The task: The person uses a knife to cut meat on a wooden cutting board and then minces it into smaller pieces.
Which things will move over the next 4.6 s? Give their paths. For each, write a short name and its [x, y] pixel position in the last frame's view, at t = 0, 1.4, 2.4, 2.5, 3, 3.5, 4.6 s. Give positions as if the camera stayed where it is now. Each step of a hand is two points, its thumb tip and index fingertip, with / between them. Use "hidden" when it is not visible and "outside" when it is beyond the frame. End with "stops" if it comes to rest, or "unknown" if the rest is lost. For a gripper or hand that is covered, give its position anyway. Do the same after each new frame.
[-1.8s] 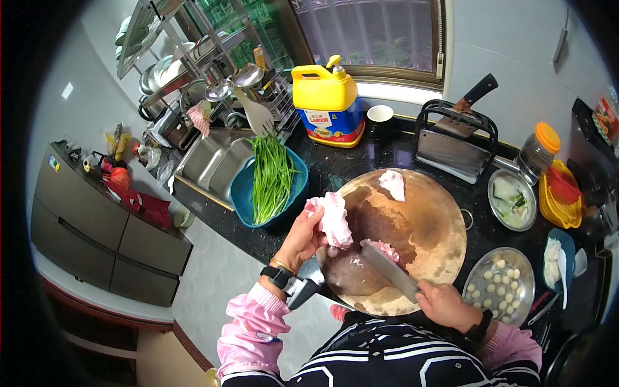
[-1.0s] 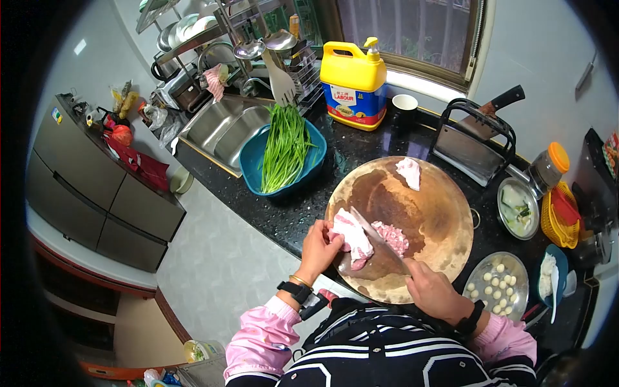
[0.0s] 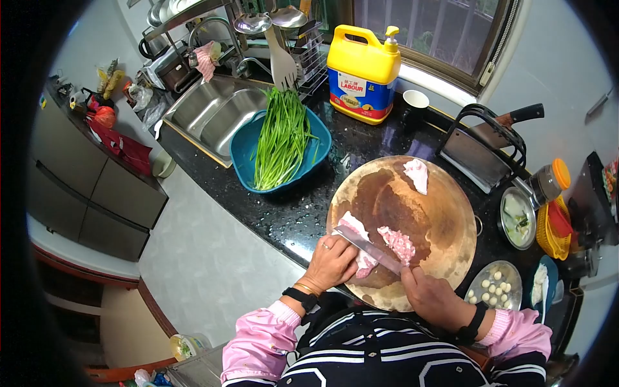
steel cleaver: [372, 252] [374, 247] [347, 222] [342, 218] [360, 235] [346, 214] [376, 215]
left hand: [355, 261]/[356, 250] [353, 260]/[354, 238] [353, 257]/[357, 240] [354, 256]/[357, 237] [354, 256]/[356, 240] [353, 255]/[357, 239] [331, 215]/[328, 201]
right hand: [412, 288]/[410, 276] [408, 288]/[406, 272] [383, 257]/[384, 252] [378, 252]/[378, 243] [395, 268]/[395, 262] [379, 248]/[378, 241] [394, 244]/[390, 238]

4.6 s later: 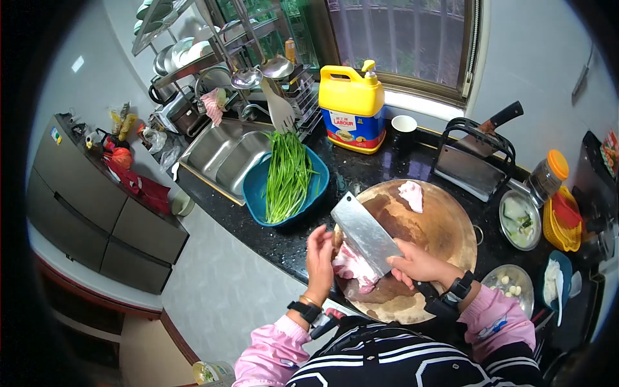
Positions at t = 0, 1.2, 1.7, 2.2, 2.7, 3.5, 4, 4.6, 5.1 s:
steel cleaver: [368, 237] [415, 257] [370, 265] [363, 266] [362, 264] [360, 263] [335, 248] [354, 260] [343, 249]
white pork fat slice: [363, 250] [371, 224] stops
left hand: [329, 240]/[327, 228] [365, 222]/[367, 215] [357, 275]/[357, 267] stops
right hand: [386, 261]/[385, 256] [434, 288]/[437, 280] [404, 295]/[401, 284] [400, 297]/[398, 288] [398, 292]/[397, 285] [398, 287]/[395, 280] [373, 273]/[370, 265] [389, 286]/[385, 272] [377, 274]/[375, 264]

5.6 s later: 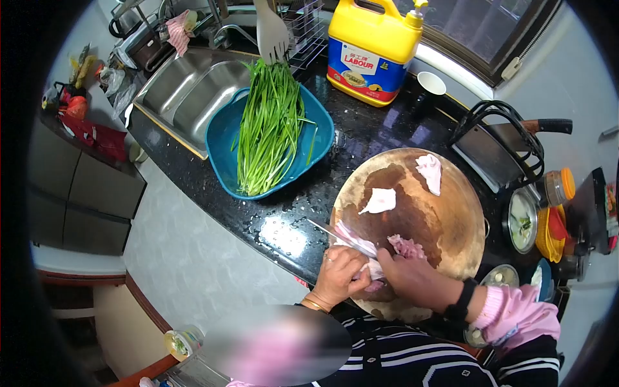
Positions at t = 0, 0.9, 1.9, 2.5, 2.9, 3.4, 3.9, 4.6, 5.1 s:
steel cleaver: [345, 241] [394, 229] [441, 242] [389, 278] [381, 269] [392, 278] [359, 257] [373, 264] [345, 238]
pink and white pork slice: hidden [369, 247] [381, 201] stops
left hand: [365, 270]/[366, 260] [352, 226]/[371, 212] [349, 216]/[354, 201] [367, 279]/[373, 270] [370, 276]/[370, 270] [367, 276]/[367, 271] [365, 276]/[366, 270] [366, 274]/[365, 272] [367, 274]/[370, 269]
right hand: [391, 275]/[388, 262] [417, 267]/[405, 250] [454, 284]/[455, 268] [435, 308]/[427, 294] [425, 299]/[422, 293] [430, 306]/[431, 300] [408, 284]/[407, 277] [415, 292]/[415, 284] [390, 267]/[391, 260]

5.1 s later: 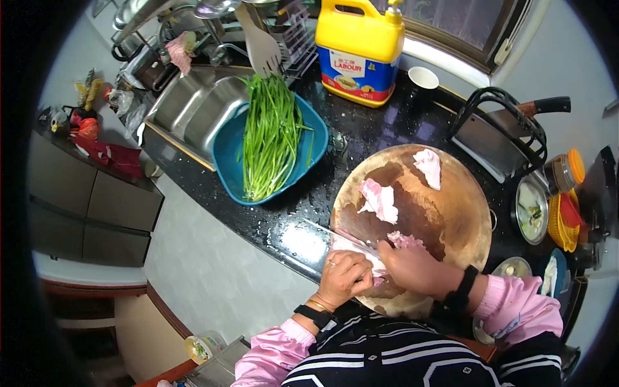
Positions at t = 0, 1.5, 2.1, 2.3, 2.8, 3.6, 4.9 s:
steel cleaver: [343, 236] [438, 253] [444, 253] [422, 258] [424, 250] [398, 270] [394, 272]
large piece of fatty pork: [361, 260] [376, 273] [376, 270] [372, 268] [392, 272] [382, 267] [376, 260]
pile of minced pork: [406, 241] [406, 241] [429, 228] stops
white pork fat slice: hidden [388, 201] [367, 196] stops
left hand: [367, 271]/[369, 266] [392, 200]/[396, 190] [345, 240]/[345, 215] [356, 259]/[347, 240] [382, 258]/[370, 233] [376, 274]/[383, 266] [374, 269]/[374, 270]
right hand: [389, 263]/[389, 256] [464, 287]/[466, 280] [464, 286]/[467, 281] [450, 292]/[453, 285] [446, 286]/[450, 279] [437, 305]/[437, 298] [434, 300]/[434, 294]

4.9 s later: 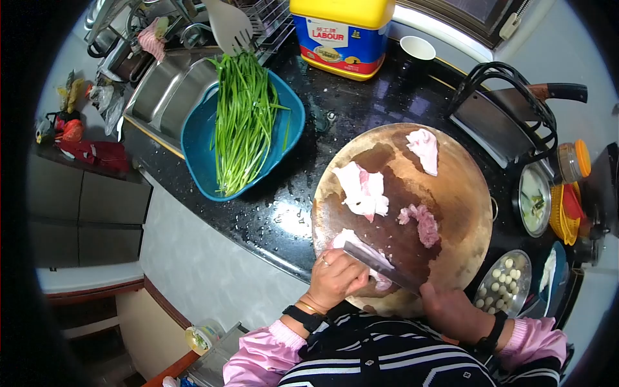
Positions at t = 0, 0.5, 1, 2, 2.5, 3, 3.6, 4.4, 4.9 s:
steel cleaver: [385, 270] [313, 231] [367, 247] [394, 194] [432, 173] [376, 245] [334, 228] [379, 256] [394, 257]
large piece of fatty pork: [365, 257] [343, 243] [367, 263] [367, 263] [367, 264] [364, 262] [367, 266] [359, 266] [359, 266]
long strip of pork fat: hidden hidden hidden [366, 230] [385, 223] stops
left hand: [362, 267]/[361, 269] [360, 272]/[360, 269] [363, 270]/[365, 264] [348, 244]/[335, 237] [341, 240]/[328, 237] [337, 241]/[327, 240] [346, 258]/[339, 251] [351, 274]/[359, 263] [370, 294]/[373, 285]
right hand: [428, 302]/[428, 295] [361, 269]/[365, 257] [408, 283]/[416, 274] [422, 233]/[424, 222] [454, 226]/[452, 209] [422, 272]/[424, 263] [379, 256]/[386, 245] [423, 285]/[426, 280] [433, 287]/[436, 281]

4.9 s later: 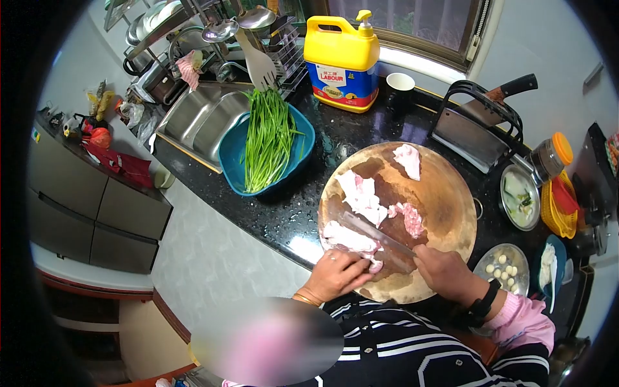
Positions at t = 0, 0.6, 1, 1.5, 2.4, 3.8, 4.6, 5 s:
steel cleaver: [381, 237] [351, 262] [369, 231] [424, 223] [431, 256] [389, 239] [390, 235] [385, 231]
small pink pork scrap: hidden [372, 274] [361, 260] [397, 259] [398, 260] hidden hidden hidden
left hand: [363, 271]/[364, 261] [367, 287]/[373, 277] [356, 269]/[357, 263] [381, 262]/[396, 251] [384, 269]/[392, 258] [341, 257]/[353, 244] [323, 253]/[320, 238] [358, 268]/[366, 257]
right hand: [417, 263]/[420, 258] [394, 275]/[394, 270] [398, 261]/[402, 253] [448, 256]/[452, 249] [453, 287]/[454, 274] [421, 270]/[419, 258] [419, 267]/[415, 254] [414, 266]/[411, 248]

